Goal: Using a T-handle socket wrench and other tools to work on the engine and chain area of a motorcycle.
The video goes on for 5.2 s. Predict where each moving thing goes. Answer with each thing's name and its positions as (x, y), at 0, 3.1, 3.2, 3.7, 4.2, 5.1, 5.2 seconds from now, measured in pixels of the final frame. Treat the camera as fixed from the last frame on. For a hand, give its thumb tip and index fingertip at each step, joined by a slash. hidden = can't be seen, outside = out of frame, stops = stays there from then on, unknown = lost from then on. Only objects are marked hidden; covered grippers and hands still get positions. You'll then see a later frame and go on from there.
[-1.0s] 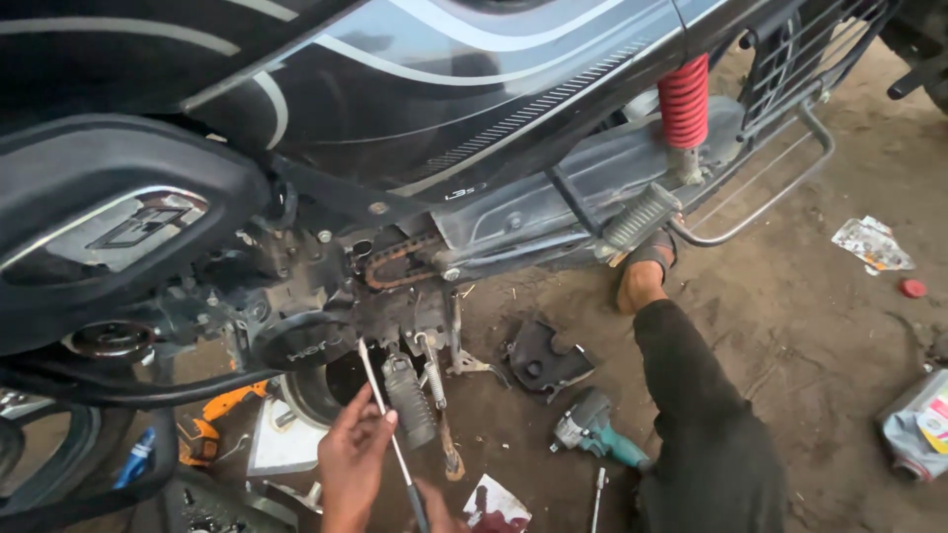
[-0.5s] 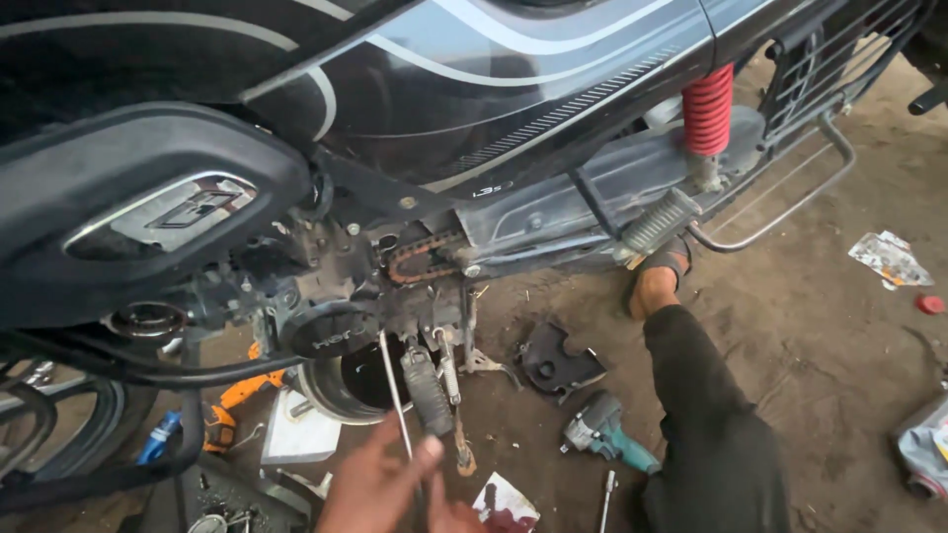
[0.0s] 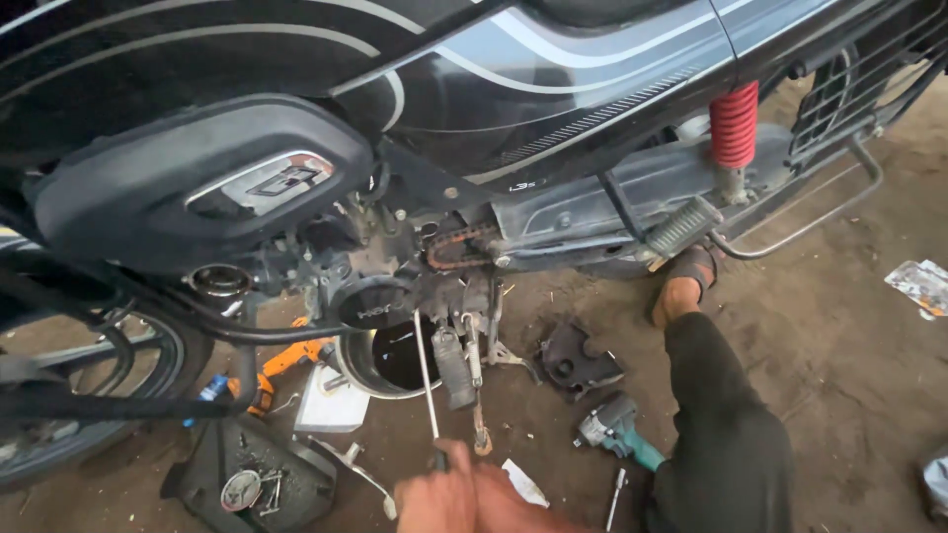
T-handle socket wrench: (432, 415) (437, 431) (441, 432) (451, 441) (445, 444) (439, 439) (447, 438)
left hand: (460, 482)/(438, 447) (420, 519)/(410, 495) (420, 516)/(393, 494) (390, 433)/(386, 430) (384, 426)/(384, 427) (417, 384)/(423, 388) (428, 360)/(434, 365)

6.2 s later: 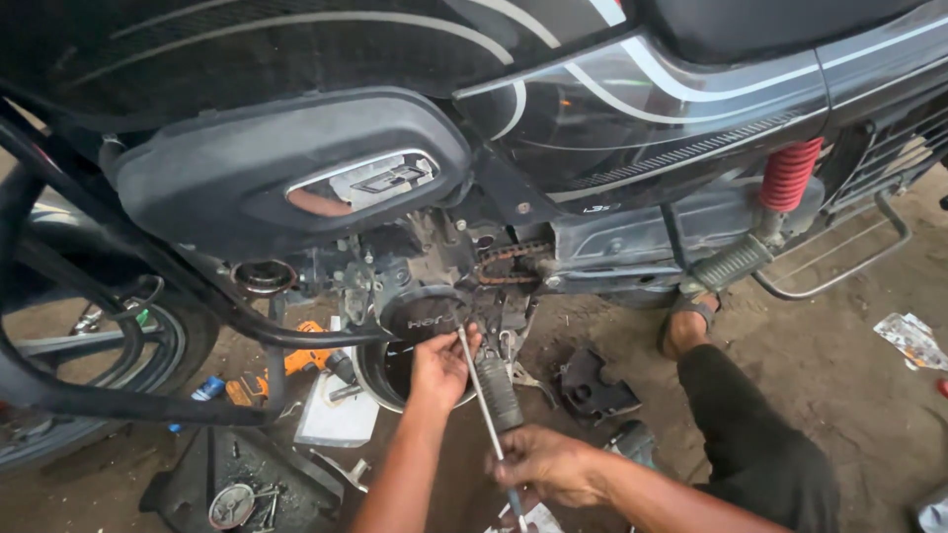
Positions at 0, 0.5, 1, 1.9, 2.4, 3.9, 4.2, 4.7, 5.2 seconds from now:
T-handle socket wrench: (490, 428) (493, 427) (486, 433) (481, 467) (495, 482) (469, 405) (470, 412) (472, 416) (467, 426)
left hand: (450, 333)/(461, 328) (453, 333)/(466, 327) (454, 332)/(466, 325) (460, 343)/(460, 331) (470, 342)/(474, 350) (450, 313)/(450, 307) (446, 313)/(448, 311) (438, 323)/(446, 318) (432, 331)/(441, 326)
right hand: (494, 466)/(491, 471) (496, 465)/(485, 470) (494, 472)/(480, 466) outside/(501, 528) outside (460, 442)/(449, 431) (464, 444)/(456, 443) (460, 456)/(456, 449) (457, 464)/(457, 465)

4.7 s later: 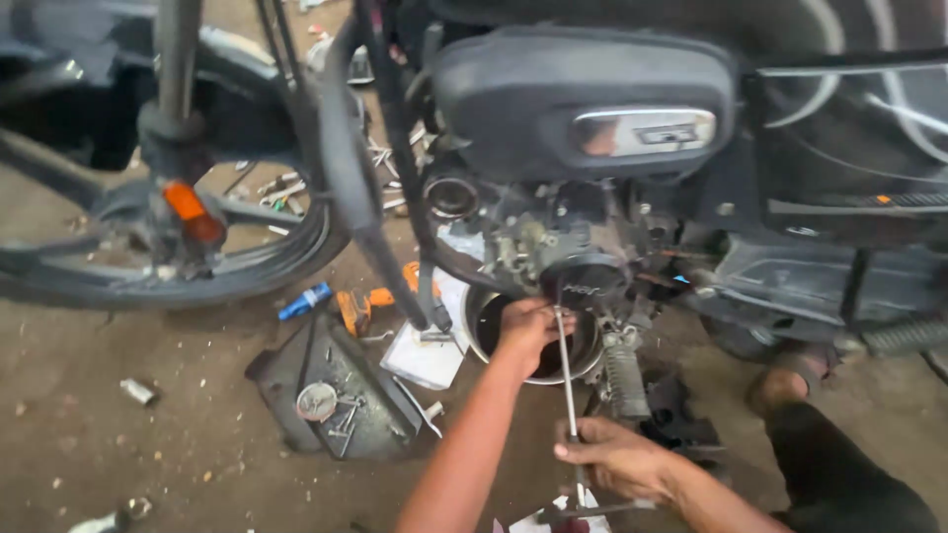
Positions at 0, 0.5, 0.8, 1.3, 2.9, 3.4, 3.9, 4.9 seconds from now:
T-handle socket wrench: (570, 410) (561, 418) (561, 419) (560, 424) (527, 366) (526, 355) (550, 427) (543, 461)
left hand: (549, 311)/(559, 308) (540, 316)/(550, 315) (537, 318)/(543, 317) (536, 316)/(545, 315) (522, 322)/(537, 325) (526, 326)/(540, 330) (527, 332)/(542, 335) (537, 318)/(545, 325)

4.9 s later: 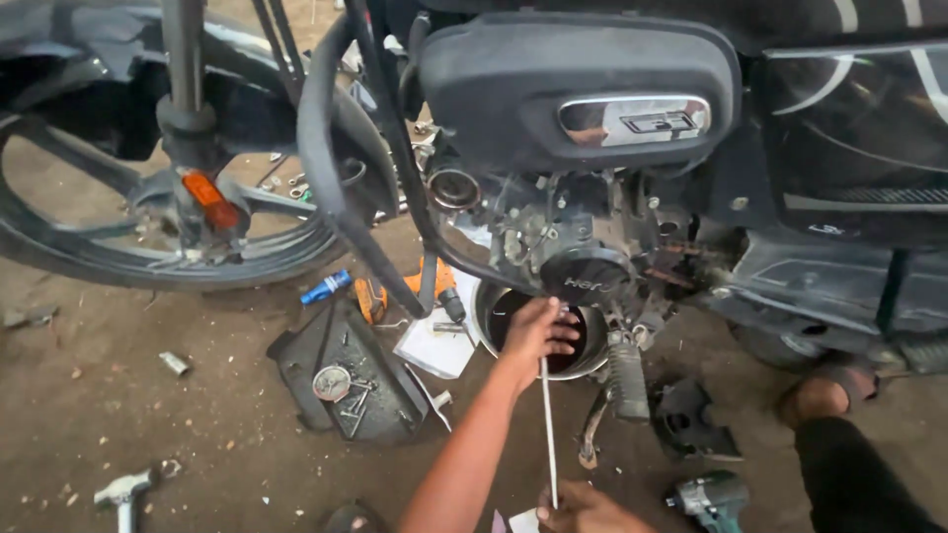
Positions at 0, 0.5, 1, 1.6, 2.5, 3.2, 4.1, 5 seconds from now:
T-handle socket wrench: (550, 444) (545, 460) (541, 476) (559, 404) (555, 396) (555, 393) (564, 395) (570, 400)
left hand: (552, 303)/(561, 310) (577, 313)/(582, 328) (414, 392)/(393, 403) (569, 310)/(571, 302) (561, 297)/(565, 298) (559, 298)/(563, 298) (545, 289)/(559, 301) (555, 278)/(561, 291)

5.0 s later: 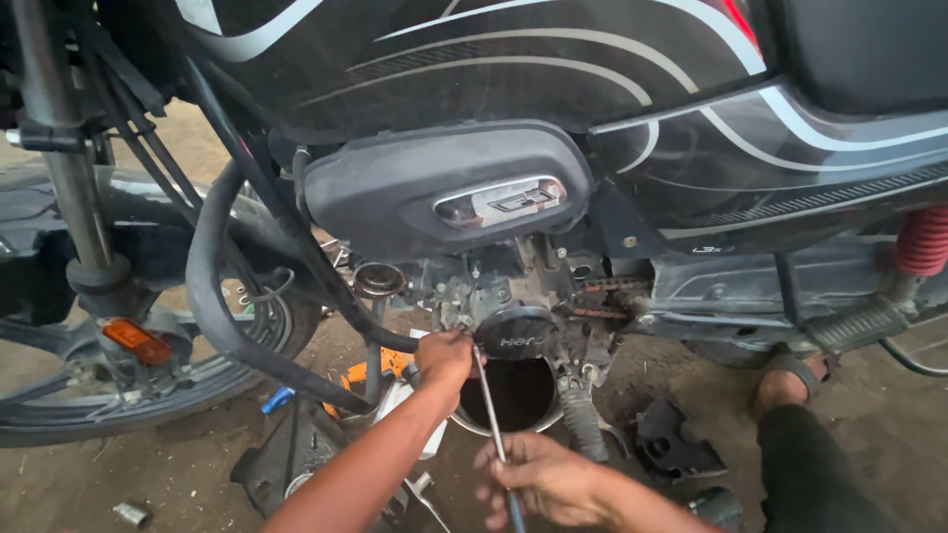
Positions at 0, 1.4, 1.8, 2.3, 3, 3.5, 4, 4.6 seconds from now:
T-handle socket wrench: (499, 447) (496, 447) (492, 441) (499, 443) (509, 446) (517, 449) (523, 449) (516, 454)
left hand: (468, 332)/(478, 342) (468, 334)/(476, 340) (469, 336)/(475, 342) (451, 395)/(447, 407) (469, 318)/(457, 317) (480, 267)/(474, 281) (480, 277)/(469, 281) (482, 263)/(469, 284)
right hand: (490, 472)/(482, 469) (495, 457)/(490, 452) (495, 446)/(482, 447) unknown

